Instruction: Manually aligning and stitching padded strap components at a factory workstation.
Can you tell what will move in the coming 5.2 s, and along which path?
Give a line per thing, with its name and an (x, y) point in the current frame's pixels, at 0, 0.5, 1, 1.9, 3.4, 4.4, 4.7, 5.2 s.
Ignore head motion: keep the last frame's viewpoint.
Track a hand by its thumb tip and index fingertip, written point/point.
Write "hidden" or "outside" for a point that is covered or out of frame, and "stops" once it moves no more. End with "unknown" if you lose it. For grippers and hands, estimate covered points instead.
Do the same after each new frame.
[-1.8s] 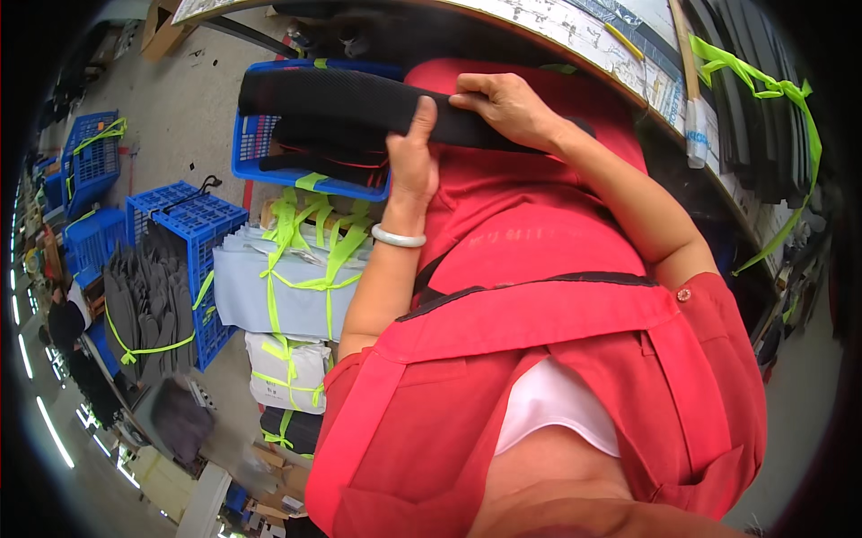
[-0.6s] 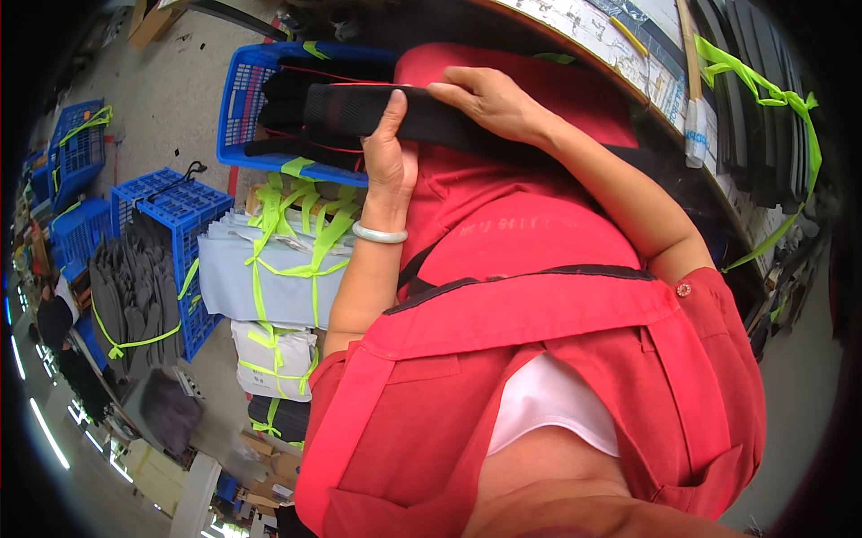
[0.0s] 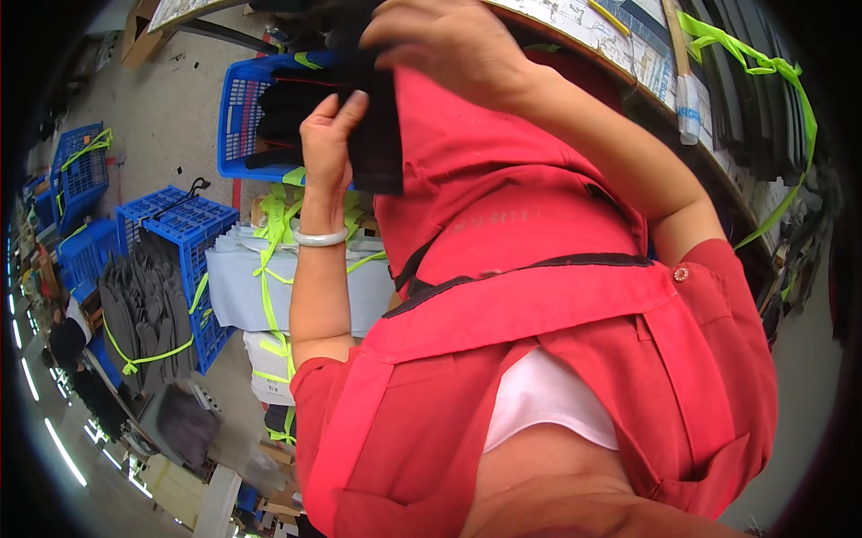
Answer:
black padded strap with red edge: (366, 67) (322, 53) (311, 98) (324, 79) (329, 90) (362, 142) (358, 104) (314, 92)
left hand: (364, 96)/(368, 89) (403, 104)/(401, 98) (336, 75)/(338, 72) (380, 83)/(386, 76) (348, 73)/(382, 62) (225, 165)/(239, 155) (300, 103)/(319, 94) (404, 106)/(402, 96)
right hand: (384, 61)/(382, 36) (410, 113)/(414, 112) (425, 151)/(425, 138) (420, 92)/(431, 103) (455, 87)/(445, 84) (449, 136)/(445, 137) (448, 96)/(439, 99) (413, 99)/(423, 103)

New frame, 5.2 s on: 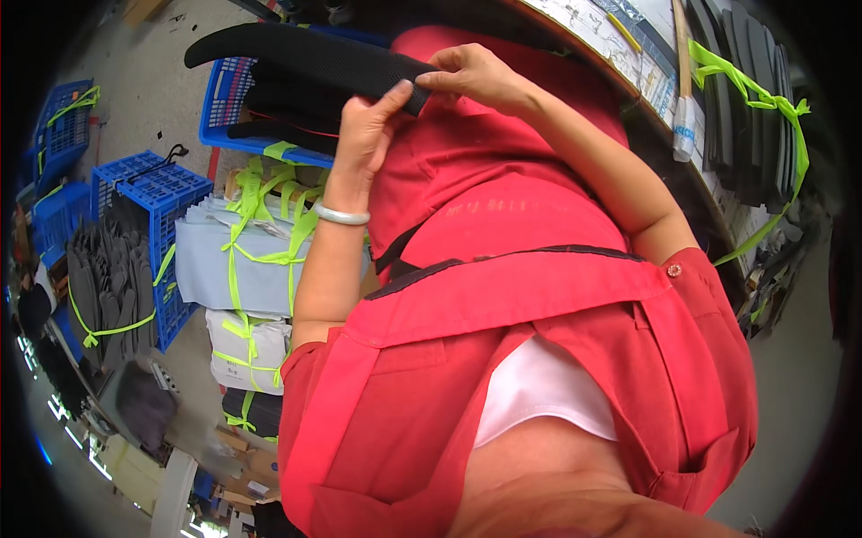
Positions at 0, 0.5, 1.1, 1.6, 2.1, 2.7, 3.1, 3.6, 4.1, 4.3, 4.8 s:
black padded strap with red edge: (321, 56) (303, 91) (298, 68) hidden hidden hidden hidden hidden hidden hidden hidden
red and black fabric strap sleeve: hidden hidden hidden hidden outside outside outside (506, 61) (505, 60) (507, 62) (508, 45)
grey foam padding strip: hidden hidden hidden hidden hidden hidden hidden (723, 93) (721, 88) (728, 96) (686, 141)
left hand: (407, 86)/(406, 76) (361, 127)/(352, 117) (373, 151)/(375, 155) (371, 163)/(373, 158) (357, 106)/(358, 102) (367, 83)/(367, 75) outside outside stops
right hand: (417, 80)/(425, 86) (404, 93)/(412, 105) (424, 78)/(429, 90) outside outside outside (588, 24)/(592, 11) (708, 137)/(727, 129) (717, 133)/(730, 133) (730, 141)/(732, 139) (659, 174)/(635, 145)

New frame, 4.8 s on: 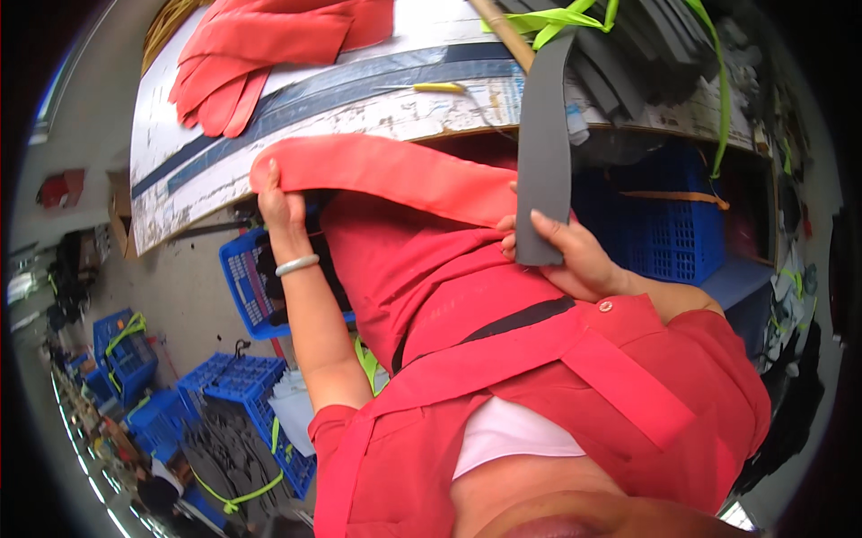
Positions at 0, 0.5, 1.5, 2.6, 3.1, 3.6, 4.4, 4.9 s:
red and black fabric strap sleeve: (391, 168) (374, 195) (279, 210) (337, 216) (338, 221) (335, 234) (432, 199) (306, 221)
grey foam padding strip: (543, 145) (393, 166) (431, 240) (445, 240) (438, 241) (441, 240) (459, 225) (433, 236)
left hand: (271, 162)/(278, 150) (238, 183)/(263, 156) (253, 250)/(268, 221) (335, 250)/(343, 234) (338, 257)/(345, 238) (330, 253)/(342, 236) (340, 250)/(342, 248) (319, 248)/(341, 236)
right hand: (538, 206)/(512, 188) (510, 216)/(491, 151) (302, 221)/(312, 200) (341, 261)/(357, 238) (337, 266)/(360, 244) (342, 259)/(339, 241) (367, 217)/(366, 207) (321, 216)/(317, 209)

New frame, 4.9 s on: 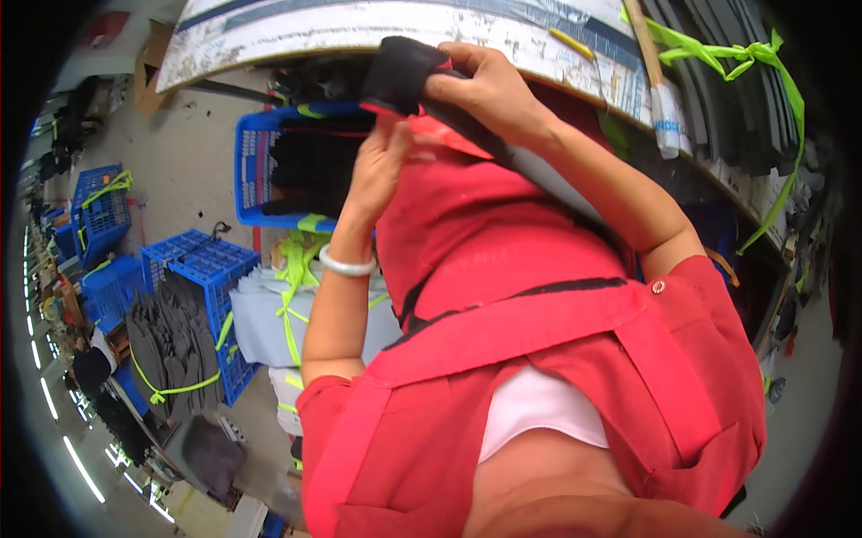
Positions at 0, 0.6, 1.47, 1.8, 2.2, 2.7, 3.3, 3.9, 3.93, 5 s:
red and black fabric strap sleeve: (411, 81) (395, 86) (387, 105) (381, 107) (374, 104) (370, 104) (362, 96) stops
grey foam padding strip: (528, 164) (512, 176) (546, 195) (537, 193) (537, 197) (544, 199) (528, 194) (511, 180) (509, 181) (503, 165)
left hand: (399, 120)/(420, 122) (372, 79)/(404, 58) (402, 81)/(425, 85) (412, 83)/(422, 82) (408, 86)/(424, 82) (415, 86)/(424, 85) (397, 85)/(419, 78) (389, 90)/(416, 82) (389, 88)/(418, 81) (405, 90)/(408, 83)
right hand: (427, 86)/(419, 79) (419, 83)/(408, 34) (448, 139)/(430, 120) (440, 137)/(430, 128) (449, 147)/(422, 121) (454, 151)/(435, 134) (453, 153)/(427, 131) (439, 143)/(408, 116) (443, 145)/(413, 118) (437, 143)/(419, 127)

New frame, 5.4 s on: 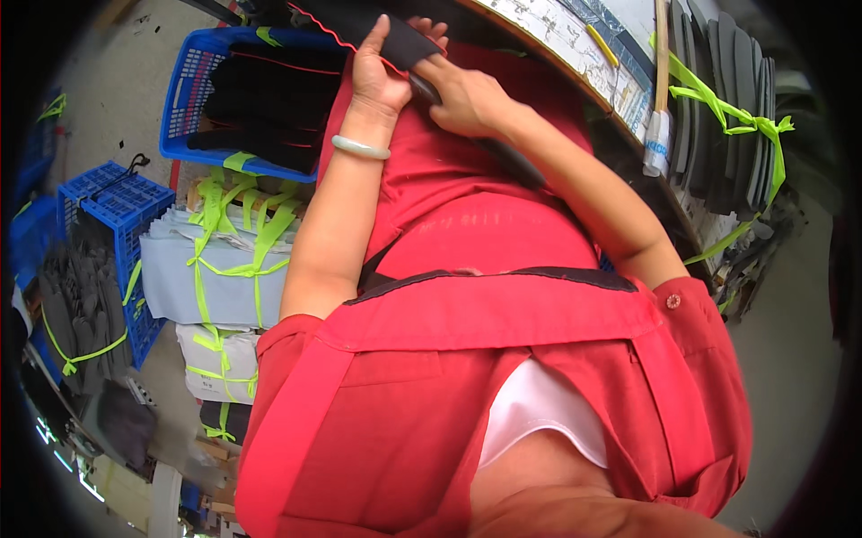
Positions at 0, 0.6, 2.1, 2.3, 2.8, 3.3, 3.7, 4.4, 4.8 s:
red and black fabric strap sleeve: (350, 23) (349, 21) (360, 21) (361, 27) (366, 19) (374, 22) (368, 23) (366, 10) (331, 6)
grey foam padding strip: (501, 153) (480, 132) (427, 86) (454, 111) (425, 86) (429, 98) (426, 97) (398, 67) hidden
left hand: (390, 18)/(415, 20) (398, 20)/(417, 21) (396, 19)/(419, 23) (399, 23)/(409, 24) (383, 18)/(422, 21) (390, 19)/(407, 22) (393, 22)/(421, 26) (401, 26)/(423, 23) (378, 29)/(390, 26)
right hand: (438, 103)/(410, 69) (425, 82)/(397, 56) (440, 103)/(413, 69) (418, 85)/(408, 68) (437, 101)/(413, 67) (457, 114)/(417, 76) (441, 91)/(414, 74) (428, 71)/(404, 57) (409, 75)/(390, 72)

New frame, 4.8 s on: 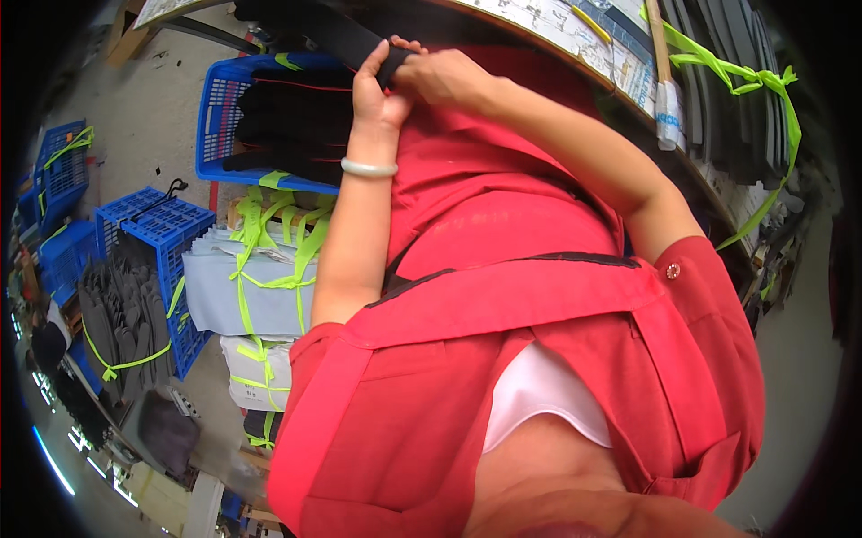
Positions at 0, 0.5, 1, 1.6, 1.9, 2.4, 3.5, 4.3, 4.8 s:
red and black fabric strap sleeve: (337, 30) (380, 35) (425, 12) (366, 27) (300, 63) (331, 56) (297, 100) (332, 84) (425, 78)
left hand: (383, 44)/(393, 41) (421, 88)/(446, 79) (416, 51)/(434, 74) (412, 75)/(418, 62) (351, 71)/(369, 63) (377, 80)/(376, 73) (346, 93)/(334, 84) (304, 57)/(291, 53) (398, 61)/(390, 49)
right hand: (418, 84)/(401, 83) (367, 58)/(357, 69) outside (337, 15)/(355, 21) (410, 93)/(382, 59) (410, 145)/(418, 156) (404, 113)/(415, 105) (445, 107)/(446, 95) (423, 54)/(430, 52)

